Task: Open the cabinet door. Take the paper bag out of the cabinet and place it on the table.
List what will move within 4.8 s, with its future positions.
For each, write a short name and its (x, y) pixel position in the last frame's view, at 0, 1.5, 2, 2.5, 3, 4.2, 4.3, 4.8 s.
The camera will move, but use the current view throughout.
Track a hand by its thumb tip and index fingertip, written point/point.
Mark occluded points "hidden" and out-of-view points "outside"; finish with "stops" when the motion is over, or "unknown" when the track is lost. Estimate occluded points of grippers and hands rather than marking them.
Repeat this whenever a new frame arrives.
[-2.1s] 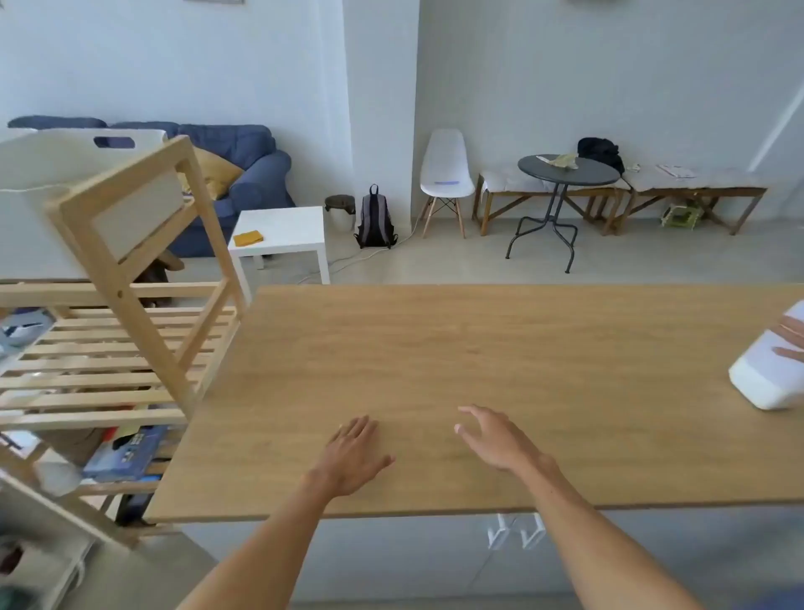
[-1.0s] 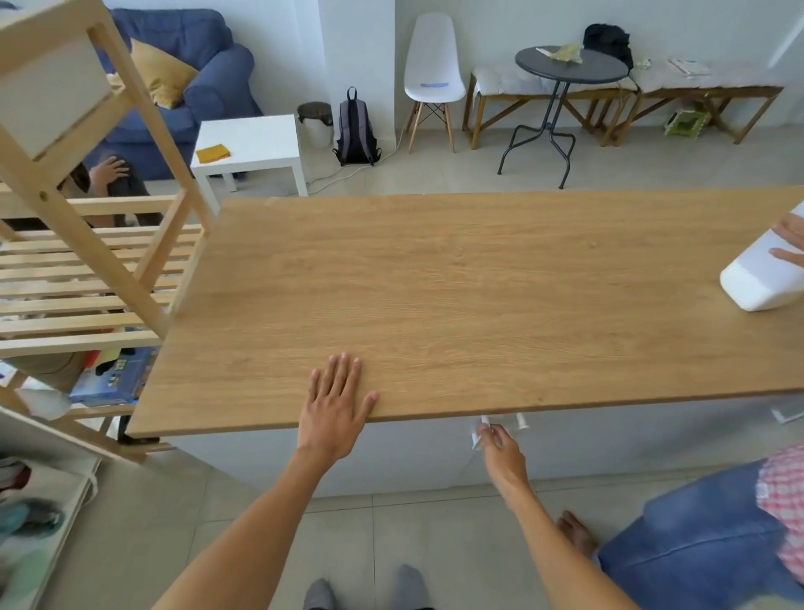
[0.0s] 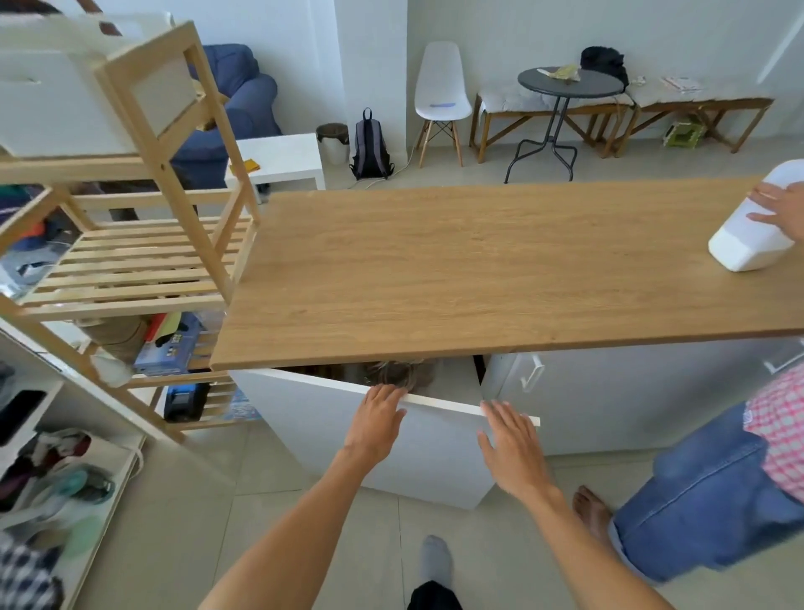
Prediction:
white cabinet door: (389, 447) (299, 565) (233, 495) stops
plastic-wrapped pack of wide paper bags: (400, 375) (400, 375) (400, 375) (400, 375) (400, 375) (402, 430) (402, 442) (386, 481)
left hand: (402, 405)/(402, 383) (261, 499)/(251, 460) (280, 478)/(277, 459) (332, 441)/(329, 440) (361, 392)/(352, 387) (383, 420)/(379, 428) (384, 436)/(375, 441) (368, 467)/(343, 492)
right hand: (483, 431)/(487, 403) (302, 607)/(295, 542) (373, 466)/(376, 443) (427, 406)/(425, 414) (447, 374)/(453, 381) (428, 420)/(434, 429) (424, 427)/(438, 433) (419, 449)/(438, 453)

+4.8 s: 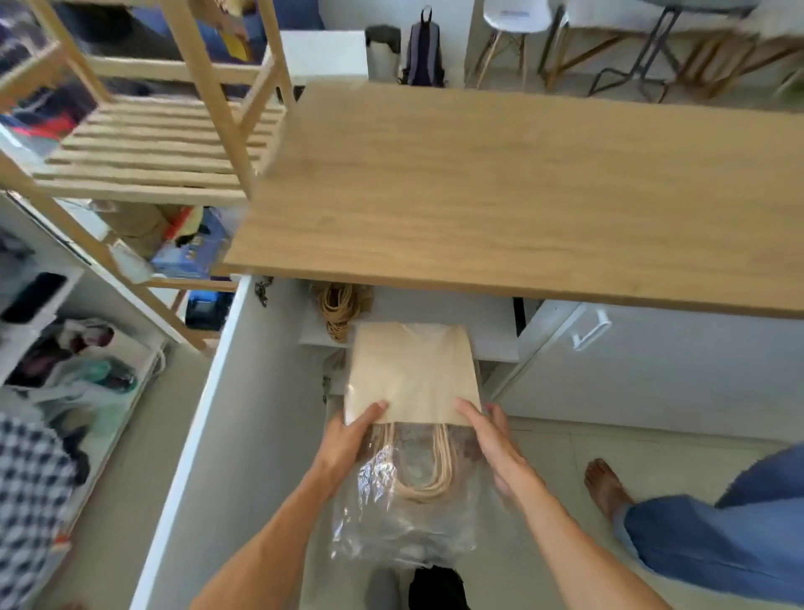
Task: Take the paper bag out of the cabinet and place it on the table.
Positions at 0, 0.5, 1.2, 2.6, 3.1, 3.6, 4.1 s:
plastic-wrapped pack of wide paper bags: (411, 421) (384, 359) (498, 173) (504, 188) stops
left hand: (392, 403)/(359, 425) (336, 331)/(308, 362) (468, 148)/(444, 173) (300, 328)/(300, 329) (304, 331)/(309, 334) (301, 295)/(305, 308) (318, 286)/(329, 305)
right hand: (452, 393)/(471, 401) (435, 370)/(439, 358) (537, 153)/(535, 166) (410, 313)/(406, 316) (386, 320)/(385, 330) (385, 289)/(383, 309) (359, 281)/(361, 300)

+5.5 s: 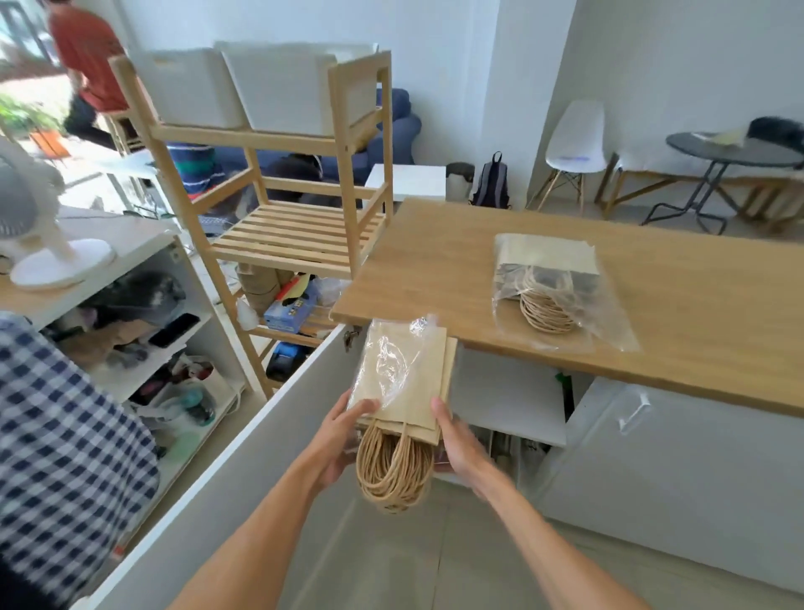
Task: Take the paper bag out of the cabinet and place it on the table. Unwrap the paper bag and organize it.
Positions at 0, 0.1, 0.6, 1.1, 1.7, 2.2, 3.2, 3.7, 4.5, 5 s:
stack of small brown paper bags: (404, 396) (408, 367) (401, 169) (413, 175) (405, 164) (410, 161) (406, 158) (402, 160) (403, 156) (411, 149)
plastic-wrapped pack of small paper bags: (396, 358) (397, 328) (406, 218) (427, 229) (429, 221) (425, 225) (420, 226) (420, 226) (421, 227) (432, 220)
left hand: (383, 406)/(377, 392) (383, 377)/(373, 363) (393, 240)/(385, 245) (415, 232)/(413, 251) (418, 218)/(405, 240) (421, 224)/(412, 246) (418, 230)/(420, 253) (418, 226)/(421, 252) (419, 226)/(420, 251) (417, 219)/(420, 240)
right hand: (434, 394)/(411, 413) (435, 361)/(411, 386) (436, 229)/(419, 277) (452, 238)/(455, 265) (449, 212)/(454, 230) (442, 221)/(455, 238) (425, 220)/(439, 236) (420, 217)/(443, 227) (427, 210)/(444, 233) (423, 215)/(433, 233)

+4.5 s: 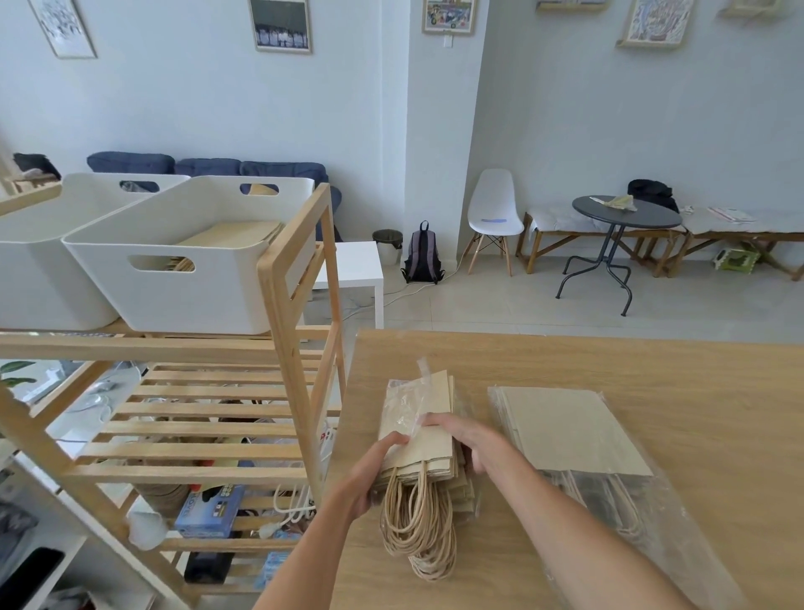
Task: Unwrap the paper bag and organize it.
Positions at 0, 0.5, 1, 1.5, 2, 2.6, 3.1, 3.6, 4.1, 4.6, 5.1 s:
stack of small brown paper bags: (418, 440) (421, 427) (439, 448) (449, 480) (475, 558) (483, 564) (463, 531) (465, 522) (466, 526) (472, 541) (469, 536)
plastic-wrapped pack of small paper bags: (402, 409) (414, 391) (419, 387) (426, 408) stops
left hand: (413, 442)/(414, 464) (404, 421)/(410, 442) (411, 404)/(411, 424) (377, 454)/(372, 423) outside/(429, 509) outside/(453, 569) (442, 576)/(436, 547) (445, 579)/(422, 525) (458, 591)/(428, 531) (456, 595)/(417, 506) (468, 590)/(418, 495)
right hand: (421, 417)/(441, 430) (416, 420)/(427, 432) (440, 442)/(442, 455) (450, 478)/(450, 486) (483, 556)/(473, 563) (542, 506)/(492, 544) (529, 540)/(513, 503) (468, 590)/(485, 520) (484, 585)/(492, 529) (467, 588)/(493, 503) (472, 604)/(498, 517)

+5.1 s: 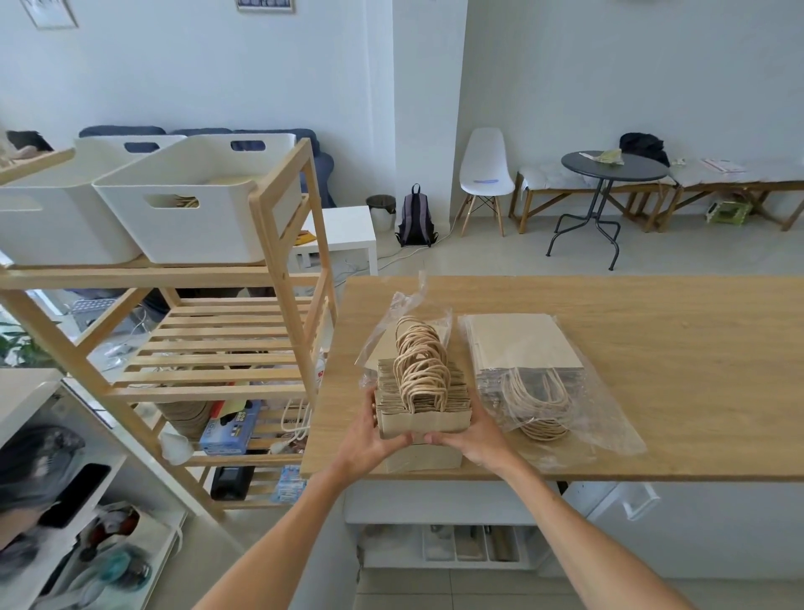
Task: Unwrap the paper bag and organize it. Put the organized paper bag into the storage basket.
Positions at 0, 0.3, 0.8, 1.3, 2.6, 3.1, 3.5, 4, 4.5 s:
stack of small brown paper bags: (423, 402) (425, 390) (422, 391) (422, 391) (428, 338) (432, 309) (360, 231) (212, 85) (177, 68)
left hand: (420, 436)/(386, 378) (414, 418)/(393, 367) (416, 425)/(389, 375) (412, 427)/(393, 370) (420, 325)/(398, 307) (422, 296)/(385, 270) (346, 222)/(310, 194) (200, 84)/(162, 40) (120, 147)/(126, 140)
right hand: (423, 444)/(446, 391) (423, 425)/(448, 380) (416, 425)/(445, 371) (424, 423)/(451, 368) (433, 316)/(437, 311) (436, 301)/(429, 289) (370, 232)/(362, 213) (231, 111)/(229, 66) (209, 114)/(217, 96)

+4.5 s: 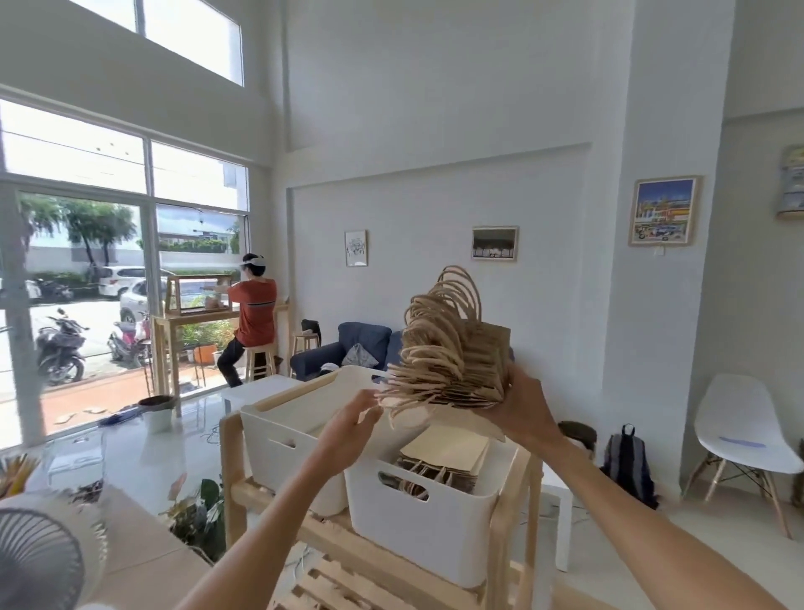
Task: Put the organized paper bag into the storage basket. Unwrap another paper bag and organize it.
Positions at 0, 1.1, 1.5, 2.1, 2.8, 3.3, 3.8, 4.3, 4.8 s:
stack of small brown paper bags: (455, 362) (434, 433) (440, 440) (441, 437) (441, 430) (431, 407) stops
left hand: (376, 410)/(383, 402) (362, 462)/(360, 452) (362, 460)/(359, 455) (368, 464)/(373, 459) (365, 461)/(368, 463) (439, 552)/(441, 523) outside outside outside
right hand: (467, 399)/(478, 382) (463, 442)/(458, 394) (449, 406)/(445, 440) (450, 402)/(461, 439) (451, 398)/(458, 414) (594, 498)/(587, 483) outside unknown

